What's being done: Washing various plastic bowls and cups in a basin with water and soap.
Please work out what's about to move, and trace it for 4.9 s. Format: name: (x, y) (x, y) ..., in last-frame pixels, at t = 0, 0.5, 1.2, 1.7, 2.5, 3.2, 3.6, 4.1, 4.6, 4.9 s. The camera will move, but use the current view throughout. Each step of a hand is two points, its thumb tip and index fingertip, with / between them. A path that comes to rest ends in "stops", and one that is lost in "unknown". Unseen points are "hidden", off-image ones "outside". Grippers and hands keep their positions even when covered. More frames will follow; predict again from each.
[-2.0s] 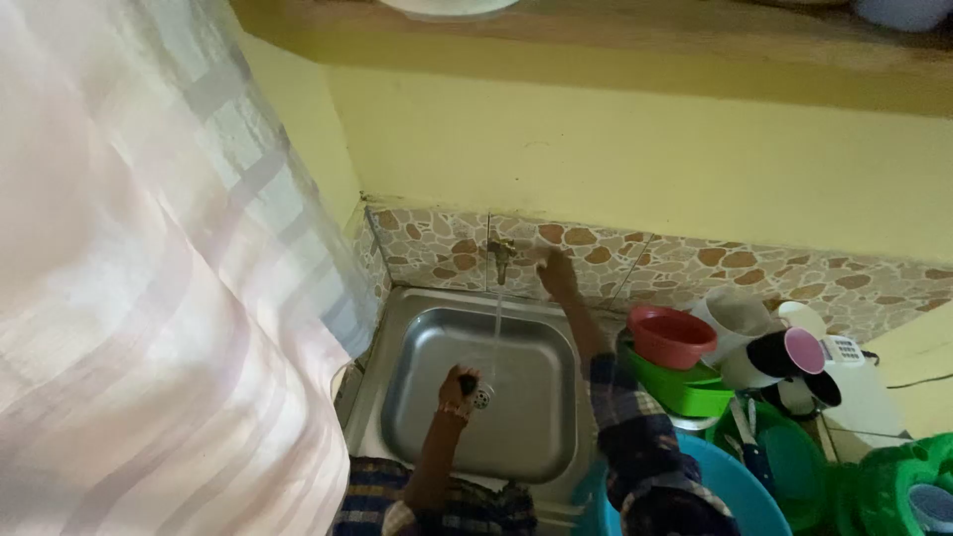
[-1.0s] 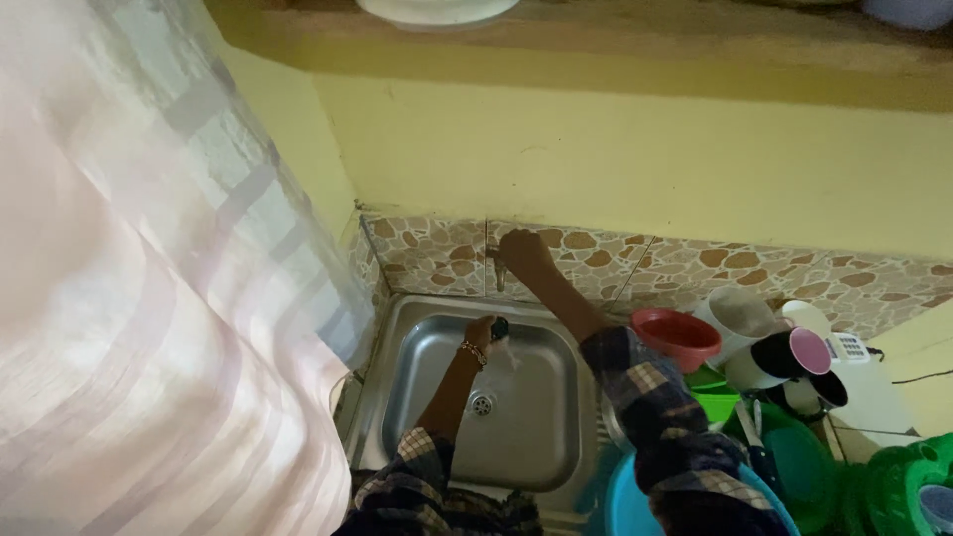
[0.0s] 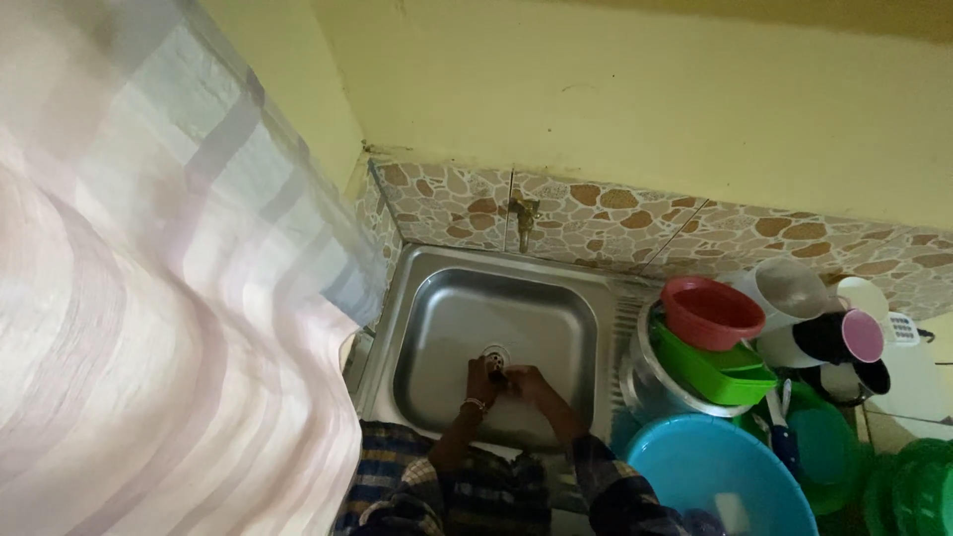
black sink plug: (497, 378) (499, 387) (470, 366) (438, 352) (495, 370) (491, 363) (493, 358) (506, 375) stops
left hand: (501, 372)/(492, 354) (496, 382)/(492, 380) (484, 361)/(467, 359) (450, 360)/(449, 348) (502, 366)/(493, 355) (490, 374)/(489, 358) (490, 378)/(491, 356) (491, 389)/(484, 367) (512, 398)/(502, 379) (523, 395)/(519, 384)
right hand: (505, 370)/(501, 372) (513, 377)/(504, 377) (501, 364)/(498, 368) (482, 391)/(478, 394) (502, 380)/(504, 372) (508, 368)/(504, 364) (504, 380)/(502, 365) (532, 394)/(535, 379) (700, 443)/(706, 430) (697, 487)/(710, 469)

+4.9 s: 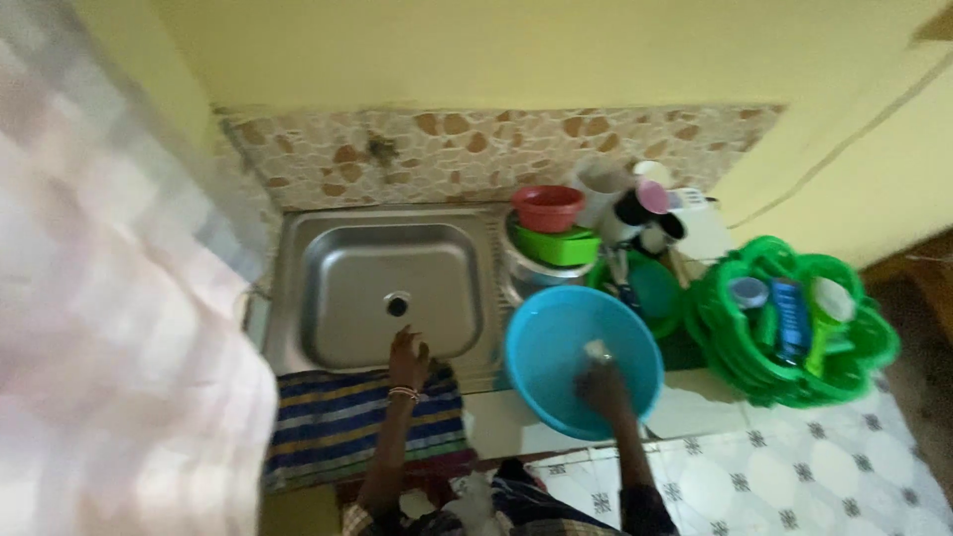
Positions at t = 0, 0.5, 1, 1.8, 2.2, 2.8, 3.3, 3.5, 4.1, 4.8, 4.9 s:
purple scrubbing cloth: (590, 390) (556, 362) (554, 351) (551, 355) (562, 361) (549, 355) (554, 358) (540, 352) (579, 356) (570, 359) (568, 359)
left hand: (426, 339)/(421, 332) (537, 339)/(536, 335) (515, 335)/(514, 335) (540, 344)/(548, 339) (539, 344)/(539, 339) (519, 327)/(520, 333) (526, 329)/(527, 330) (520, 326)/(518, 328) (542, 326)/(557, 312) (542, 328)/(558, 319) (542, 334)/(559, 322)
right hand: (583, 376)/(590, 360) (552, 334)/(539, 338) (574, 336)/(567, 331) (543, 338)/(546, 330) (559, 329)/(557, 332) (532, 353)/(536, 335) (552, 330)/(553, 337) (562, 328)/(557, 332) (541, 323)/(548, 326) (564, 318)/(571, 318) (548, 322)/(554, 320)

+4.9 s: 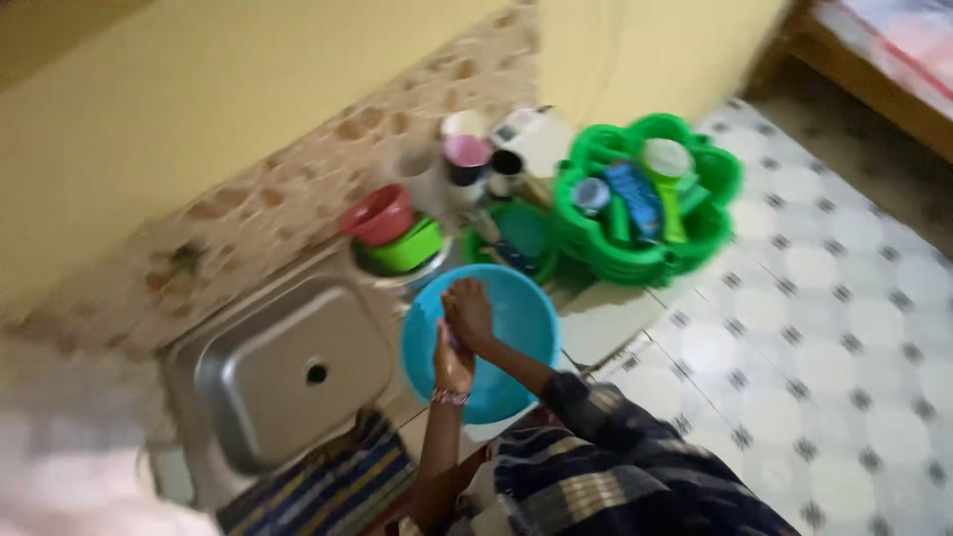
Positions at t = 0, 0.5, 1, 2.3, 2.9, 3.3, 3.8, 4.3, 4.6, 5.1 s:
purple scrubbing cloth: (454, 338) (465, 324) (477, 316) (472, 309) (484, 328) (486, 326) (475, 334) (463, 343) (448, 343) (454, 345)
cream soap bar: hidden (481, 286) (492, 290) hidden hidden hidden hidden hidden (488, 310) (455, 305)
left hand: (439, 321)/(454, 299) (446, 317)/(459, 302) (439, 318)/(446, 314) (434, 321)/(443, 305) (437, 320)/(461, 309) (441, 321)/(470, 305) (433, 331)/(462, 314) (434, 325)/(459, 305) (394, 342)/(430, 308) (435, 330)/(452, 313)
right hand: (437, 307)/(445, 301) (488, 268)/(477, 283) (473, 300)/(473, 288) (446, 316)/(450, 311) (431, 329)/(435, 322) (436, 323)/(460, 310) (459, 310)/(462, 302) (465, 310)/(464, 296) (499, 281)/(482, 291) (449, 305)/(453, 301)

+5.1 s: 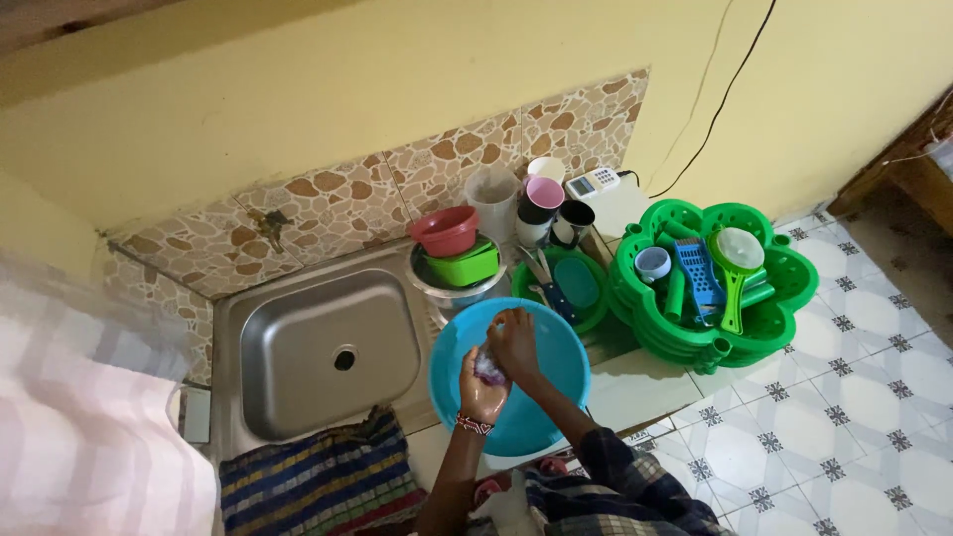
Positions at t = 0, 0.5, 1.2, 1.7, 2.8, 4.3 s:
cream soap bar: (499, 328) (509, 337) (519, 348) (485, 345) (483, 338) (501, 389)
left hand: (474, 346)/(493, 334) (471, 346)/(487, 334) (463, 349)/(477, 349) (474, 332)/(489, 334) (469, 338)/(499, 337) (466, 315)/(489, 314)
right hand: (493, 326)/(498, 323) (485, 344)/(490, 339) (533, 324)/(520, 331) (480, 330)/(480, 308) (484, 329)/(488, 324) (478, 316)/(465, 316)

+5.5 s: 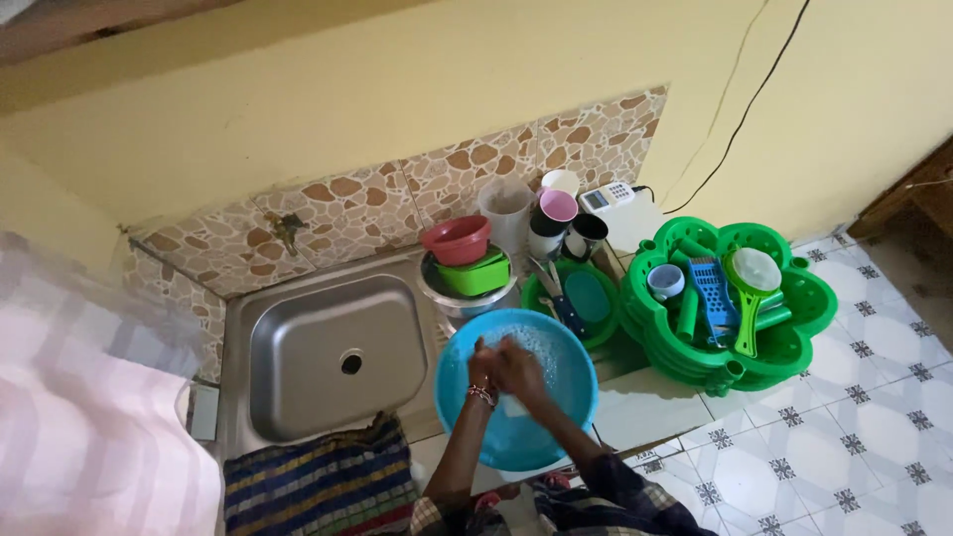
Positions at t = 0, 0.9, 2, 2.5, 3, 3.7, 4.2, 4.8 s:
purple scrubbing cloth: (497, 362) (498, 366) (496, 355) (501, 346) hidden hidden (495, 367) (489, 420)
left hand: (501, 340)/(497, 359) (487, 337)/(501, 341) (479, 334)/(502, 331) (479, 331)/(493, 337) (464, 324)/(496, 322) (478, 323)/(501, 313) (490, 332)/(509, 325) (515, 319)/(506, 315)
right hand: (494, 353)/(500, 348) (499, 330)/(508, 335) (500, 328)/(506, 336) (512, 337)/(517, 321) (486, 333)/(484, 325) (491, 330)/(490, 315) (496, 322)/(494, 323) (544, 287)/(542, 284)

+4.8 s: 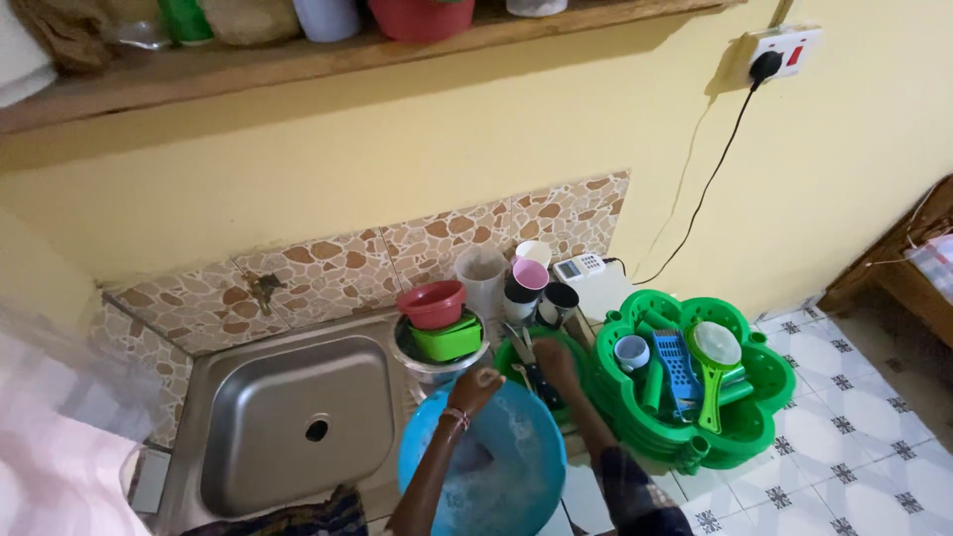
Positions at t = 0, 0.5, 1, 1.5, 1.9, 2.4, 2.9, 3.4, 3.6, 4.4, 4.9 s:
black cup with pink interior: (526, 281) (516, 290) (516, 299) (465, 397) (462, 443) (469, 431) (447, 450) (442, 429) stops
black and white mug: (557, 304) (547, 313) (561, 311) (515, 384) (502, 434) stops
white mug with blue interior: (518, 307) (518, 307) (518, 307) (518, 307) (518, 307) (519, 313) (518, 311) (486, 356) (483, 376) (482, 423) (482, 423)
cream plastic cup: (532, 253) (532, 253) (532, 253) (532, 253) (532, 253) (532, 253) (532, 253) (532, 253) (532, 253) (531, 278) (523, 294)
left hand: (505, 377)/(497, 373) (514, 334)/(499, 300) (517, 319)/(512, 305) (465, 410)/(456, 398) (461, 430)/(456, 413) (491, 399)/(476, 373) (446, 426)/(440, 422) (474, 429)/(466, 430) (486, 448)/(479, 451) (473, 433)/(465, 424) (478, 476)/(476, 479)
right hand: (534, 348)/(533, 345) (536, 327)/(545, 309) (548, 330)/(560, 328) (527, 390)/(531, 380) (502, 430)/(495, 416) (520, 336)/(526, 312) (531, 339)/(525, 329) (508, 382)/(509, 377) (495, 395)/(499, 384) (527, 289)/(531, 276) (547, 301)/(547, 292)

